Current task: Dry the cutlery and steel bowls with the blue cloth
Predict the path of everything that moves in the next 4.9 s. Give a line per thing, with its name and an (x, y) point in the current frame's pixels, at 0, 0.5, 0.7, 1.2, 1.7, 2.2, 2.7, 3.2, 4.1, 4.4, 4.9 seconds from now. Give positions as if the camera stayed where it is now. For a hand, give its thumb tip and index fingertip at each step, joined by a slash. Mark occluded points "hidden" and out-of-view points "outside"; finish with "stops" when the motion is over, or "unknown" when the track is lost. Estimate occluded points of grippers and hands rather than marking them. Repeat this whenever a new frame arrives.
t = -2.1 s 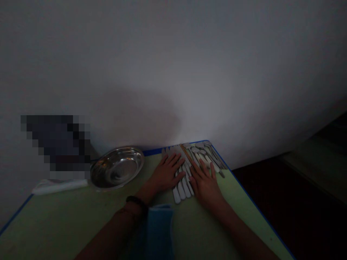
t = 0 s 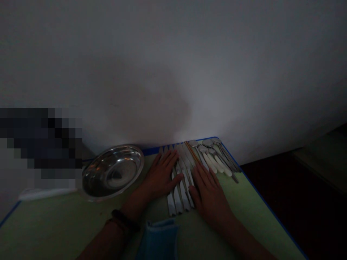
stack of steel soup spoons: (222, 157) (222, 157) (222, 157) (222, 157) (222, 157) (222, 157) (222, 157) (222, 157) (222, 156) (204, 156) (194, 150)
left hand: (182, 175)/(179, 155) (180, 171)/(178, 154) (189, 173)/(191, 158) unknown
right hand: (191, 187)/(192, 169) (195, 186)/(190, 176) (199, 183)/(193, 173) (209, 183)/(202, 174) (212, 180)/(207, 175) (218, 168)/(218, 156) (228, 163)/(226, 155) (224, 157)/(221, 153) (218, 153)/(219, 154) (204, 154)/(205, 156) (218, 157)/(218, 160)

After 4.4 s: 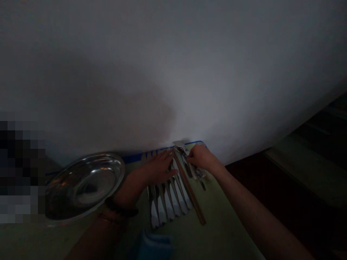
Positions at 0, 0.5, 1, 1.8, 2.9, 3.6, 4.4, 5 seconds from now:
stack of steel soup spoons: (189, 161) (177, 156) (185, 156) hidden (193, 166) (193, 167) (192, 169) (195, 169)
left hand: (178, 171)/(178, 154) (182, 170)/(184, 159) (192, 181)/(194, 165) unknown
right hand: (190, 159)/(191, 161) (203, 161)/(203, 164) (204, 158)/(205, 161) (205, 160)/(208, 162) (206, 154)/(207, 153) (209, 155)/(209, 154) (210, 153)/(209, 155) (191, 165)/(190, 165)

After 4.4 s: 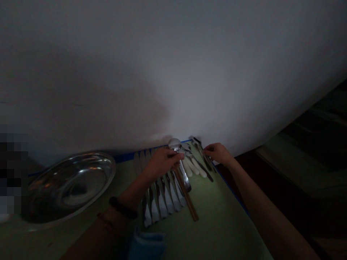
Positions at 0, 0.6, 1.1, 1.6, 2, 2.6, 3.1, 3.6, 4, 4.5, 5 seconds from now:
stack of steel soup spoons: (181, 163) (184, 163) (185, 162) (184, 165) (185, 163) (180, 155) (179, 157) (187, 156) (185, 153) (185, 155) (184, 159)
left hand: (184, 156)/(181, 165) (186, 155)/(188, 157) (189, 158)/(187, 160) (181, 151)/(183, 138) (186, 148)/(179, 132) (172, 137)/(170, 124) (178, 141)/(171, 123) (179, 140)/(179, 128) (176, 139)/(177, 130) (176, 143)/(177, 130) (167, 134)/(167, 128)
right hand: (203, 152)/(202, 154) (184, 163)/(183, 163) (185, 163)/(180, 165) (186, 168)/(184, 173) (184, 158)/(178, 174) (190, 179)/(193, 189) (183, 186)/(186, 194) (187, 170)/(189, 180) (192, 166)/(189, 173) (192, 168)/(188, 174) (206, 158)/(204, 160)

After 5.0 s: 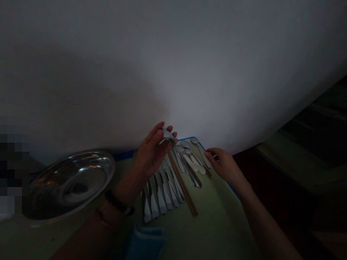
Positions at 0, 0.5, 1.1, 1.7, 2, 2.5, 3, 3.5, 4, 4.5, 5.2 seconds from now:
stack of steel soup spoons: (182, 156) (174, 164) (181, 155) (188, 158) (187, 159) (186, 160) (183, 161) (183, 160) (184, 155) (183, 152) (179, 154)
left hand: (165, 132)/(165, 126) (168, 136)/(170, 128) (174, 137)/(172, 130) (179, 137)/(179, 132) (176, 135)/(174, 134) (179, 137)/(177, 138) (172, 137)/(173, 136) (173, 147)/(175, 143) (171, 140)/(166, 139) (170, 141)/(172, 142) (177, 148)/(176, 145)
right hand: (205, 155)/(203, 157) (205, 155)/(205, 155) (177, 162)/(175, 166) (187, 159)/(184, 166) (189, 158)/(183, 167) (187, 157)/(184, 167) (186, 158)/(183, 164) (188, 160)/(191, 161) (193, 154)/(187, 153) (191, 158)/(186, 165) (191, 161)/(192, 164)

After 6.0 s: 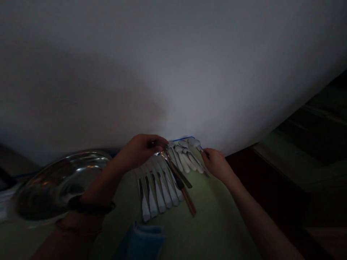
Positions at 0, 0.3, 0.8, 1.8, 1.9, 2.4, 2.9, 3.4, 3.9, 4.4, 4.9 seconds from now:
stack of steel soup spoons: (173, 166) (172, 169) (172, 171) (172, 173) (172, 173) (173, 173) (172, 173) (172, 173) (173, 173) (178, 175) (178, 176)
slim steel teaspoon: (196, 159) (196, 159) (196, 159) (187, 152) (187, 152) (189, 150) (189, 150) (190, 150) (192, 150) (197, 158) (195, 156)
left hand: (164, 149)/(168, 147) (162, 150)/(167, 149) (162, 151)/(169, 149) (163, 152)/(168, 151) (164, 152)/(168, 151) (166, 153)/(169, 152) (166, 153)/(168, 152) (166, 153)/(168, 153) (166, 154)/(169, 153) (168, 153)/(173, 149) (169, 155)/(173, 151)
right hand: (203, 152)/(201, 156) (195, 151)/(194, 150) (192, 151)/(190, 154) (192, 149)/(192, 150) (192, 150)/(192, 151) (193, 152)/(193, 154) (195, 153)/(194, 155) (191, 158)/(188, 153) (191, 152)/(189, 147) (204, 154)/(202, 150) (202, 150)/(201, 148)

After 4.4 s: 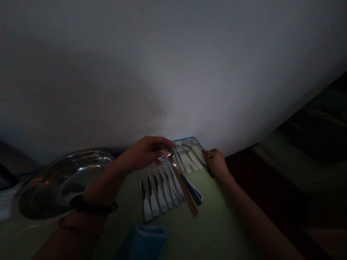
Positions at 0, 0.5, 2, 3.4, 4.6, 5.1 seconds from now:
stack of steel soup spoons: (181, 176) (181, 177) (185, 155) (199, 148) (202, 153) (203, 155)
left hand: (171, 153)/(176, 149) (171, 156)/(176, 151) (175, 148)/(184, 138) (181, 149)/(179, 130) (180, 158)/(185, 152) (179, 157)/(183, 153)
right hand: (205, 154)/(203, 151) (203, 151)/(202, 149) (186, 163)/(183, 174) (203, 156)/(198, 153) (203, 150)/(202, 151) (205, 151)/(205, 149)

